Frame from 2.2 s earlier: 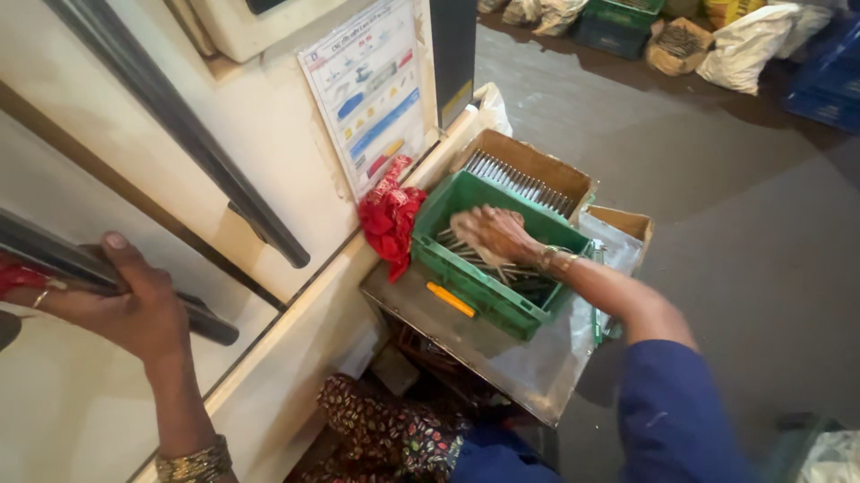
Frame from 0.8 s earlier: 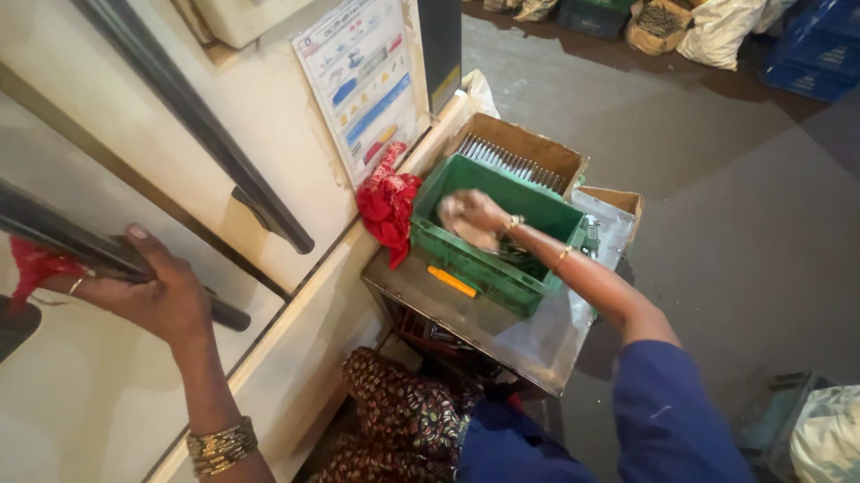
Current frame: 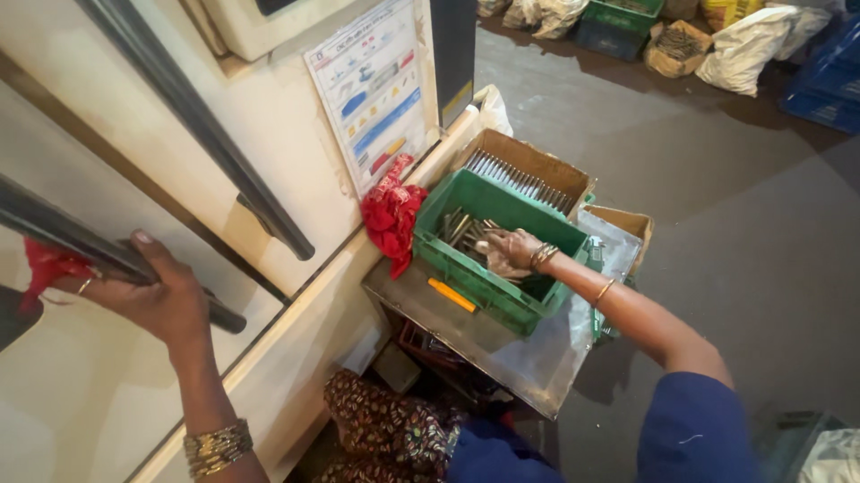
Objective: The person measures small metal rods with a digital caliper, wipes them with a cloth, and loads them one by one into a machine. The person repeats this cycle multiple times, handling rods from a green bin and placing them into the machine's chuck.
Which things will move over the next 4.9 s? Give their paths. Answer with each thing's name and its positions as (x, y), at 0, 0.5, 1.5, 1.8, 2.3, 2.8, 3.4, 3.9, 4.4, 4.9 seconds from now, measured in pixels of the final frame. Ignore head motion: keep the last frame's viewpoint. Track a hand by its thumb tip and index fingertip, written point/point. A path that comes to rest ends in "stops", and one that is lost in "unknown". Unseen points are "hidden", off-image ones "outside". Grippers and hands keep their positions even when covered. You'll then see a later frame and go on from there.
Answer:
beige wiping cloth: (501, 259) (472, 214) (525, 275) (494, 254) (471, 218) (496, 243) (457, 227) (528, 231) (495, 251) (467, 225)
sliding machine door with window and bar handle: (81, 338) (74, 339) (81, 341) (88, 336) (93, 329) (53, 327) (46, 315) (59, 312) (67, 315) (81, 311)
left hand: (142, 246)/(49, 267) (144, 250)/(52, 270) (147, 248)/(49, 269) (146, 249)/(57, 269) (150, 251)/(65, 267) (148, 250)/(95, 258) (156, 252)/(86, 260) (166, 251)/(96, 265) (160, 252)/(95, 263) (163, 253)/(107, 264)
right hand: (498, 254)/(491, 242) (449, 218)/(446, 202) (521, 294)/(512, 285) (493, 271)/(477, 260) (468, 228)/(480, 226) (487, 244)/(489, 239) (454, 250)/(450, 236) (528, 238)/(530, 226) (488, 253)/(484, 229) (459, 226)/(458, 193)

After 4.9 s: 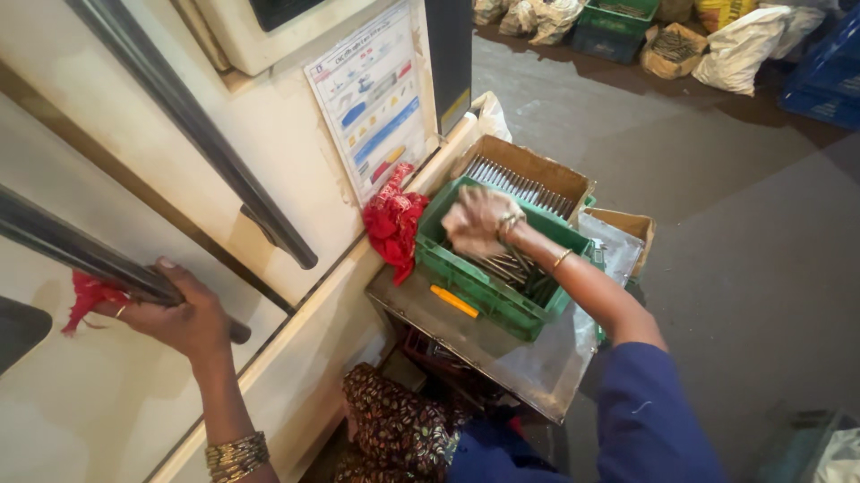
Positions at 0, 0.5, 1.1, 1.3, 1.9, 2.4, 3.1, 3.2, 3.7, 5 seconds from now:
beige wiping cloth: (469, 228) (498, 239) (561, 255) (548, 270) (474, 207) (540, 255) (525, 258) (519, 248) (516, 249) (500, 204)
sliding machine door with window and bar handle: (87, 322) (85, 325) (90, 332) (82, 329) (92, 321) (42, 301) outside outside outside (9, 286)
left hand: (167, 263)/(112, 274) (174, 263)/(128, 272) (167, 266)/(121, 275) (168, 264)/(118, 274) (172, 261)/(133, 270) (172, 257)/(119, 264) (174, 251)/(146, 259) (172, 252)/(143, 258) (170, 252)/(138, 257) (174, 256)/(135, 260)
right hand: (461, 229)/(459, 197) (480, 264)/(466, 244) (529, 252)/(526, 253) (523, 264)/(517, 260) (475, 197)/(475, 177) (507, 253)/(513, 249) (489, 234)/(489, 229) (473, 240)/(469, 234) (460, 247)/(458, 241) (566, 148)/(501, 156)

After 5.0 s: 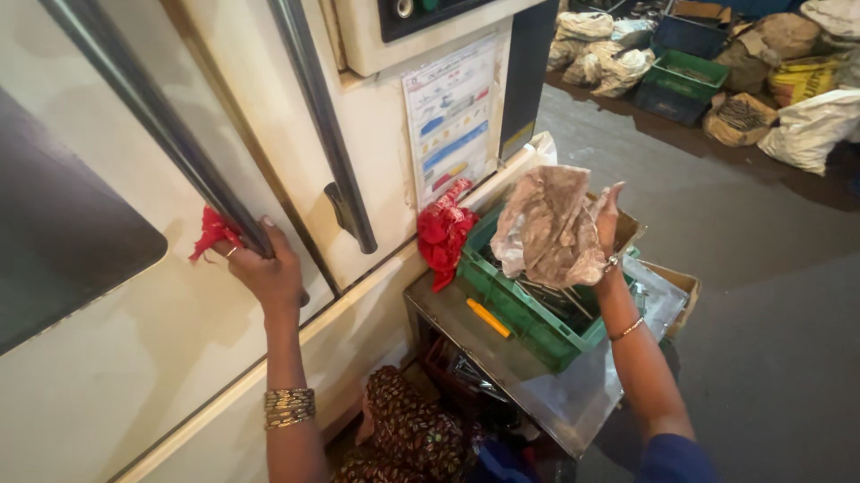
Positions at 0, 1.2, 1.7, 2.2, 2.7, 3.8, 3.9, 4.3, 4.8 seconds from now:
beige wiping cloth: (548, 228) (556, 268) (534, 257) hidden hidden (534, 257) (543, 268) (555, 280) (559, 297)
sliding machine door with window and bar handle: (134, 221) (67, 198) outside outside outside (78, 222) (75, 223) (64, 221) (64, 229)
left hand: (265, 221)/(234, 218) (264, 216)/(237, 221) (292, 306)/(277, 298) unknown
right hand: (619, 185)/(555, 184) (505, 249)/(517, 240) (466, 278)/(472, 265) unknown

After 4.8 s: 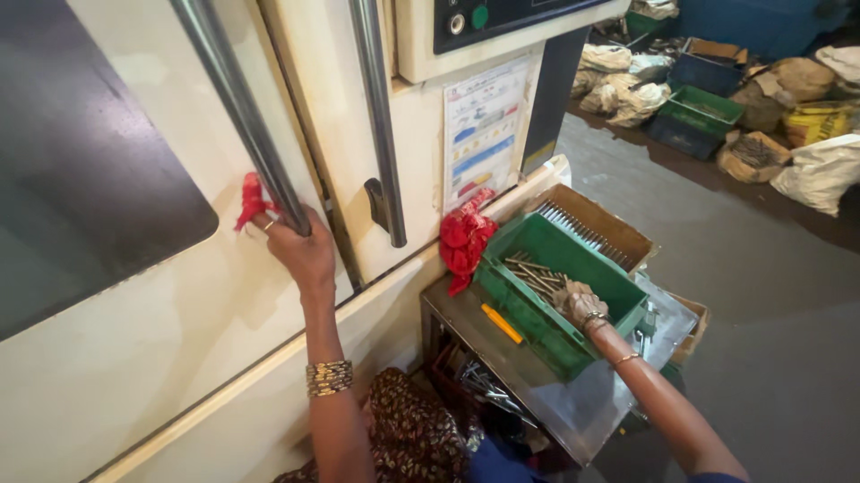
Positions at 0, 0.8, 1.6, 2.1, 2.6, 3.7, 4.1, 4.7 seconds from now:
beige wiping cloth: (575, 301) (568, 291) (555, 272) (567, 304) stops
sliding machine door with window and bar handle: (161, 195) (40, 316) outside outside outside outside outside outside
small metal rod: hidden hidden hidden (340, 293) (272, 284) (109, 219) (100, 161) (85, 155)
left hand: (301, 205)/(266, 199) (141, 287)/(59, 298) outside outside outside outside outside outside
right hand: (547, 300)/(561, 271) (528, 282)/(531, 275) (526, 260)/(530, 260) (360, 282)/(357, 263) (305, 252)/(294, 245) (109, 206)/(113, 217) (95, 143)/(91, 154) (101, 138)/(79, 161)

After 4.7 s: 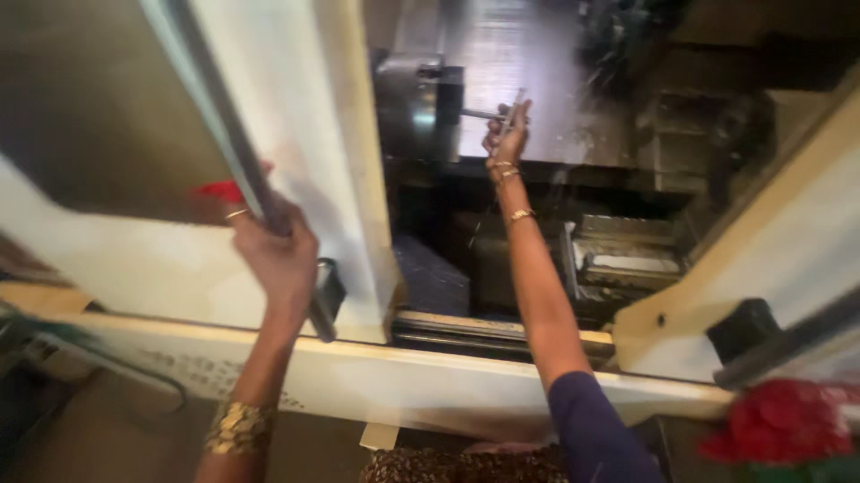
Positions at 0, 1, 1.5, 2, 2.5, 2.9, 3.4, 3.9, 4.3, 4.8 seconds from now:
sliding machine door with window and bar handle: (181, 181) (169, 182) (175, 180) (151, 183) (165, 202) (292, 218) (334, 247) (426, 259) (528, 251) (604, 324)
small metal rod: (513, 110) (482, 110) (476, 110) (470, 111) (483, 108) (483, 108) (483, 108) hidden hidden hidden
small metal rod: (486, 115) (510, 112) (510, 113) (498, 119) (512, 139) (653, 253) outside outside outside outside
left hand: (283, 205)/(262, 168) (270, 197)/(243, 169) (268, 197)/(242, 167) (260, 193)/(233, 182) (274, 196)/(249, 176) (291, 218)/(289, 204) (322, 226)/(313, 218) (449, 268)/(411, 235) (585, 276)/(534, 245) (676, 316)/(633, 275)
right hand: (530, 101)/(501, 109) (513, 95)/(501, 112) (490, 120)/(497, 108) (485, 136)/(491, 109) (493, 149)/(501, 132) (640, 255)/(642, 234) outside outside outside outside

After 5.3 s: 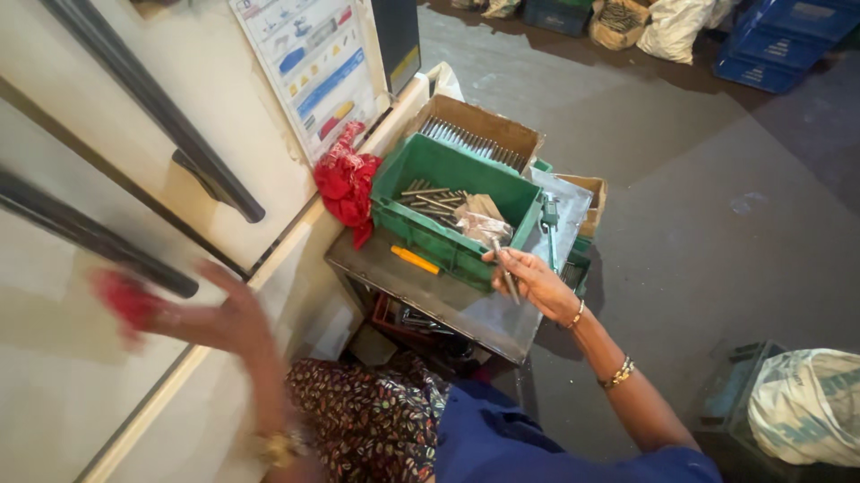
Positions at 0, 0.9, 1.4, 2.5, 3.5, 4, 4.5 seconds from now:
small metal rod: (507, 271) (481, 283) (473, 285) (460, 283) (425, 293) stops
left hand: (196, 256)/(115, 290) (485, 315)/(458, 283) (474, 300)/(463, 283) (463, 304)/(447, 283) (405, 292)/(368, 264) stops
right hand: (506, 252)/(485, 261) (489, 259)/(473, 270) (474, 273)/(468, 283) (485, 277)/(480, 269) (426, 312)/(440, 292) stops

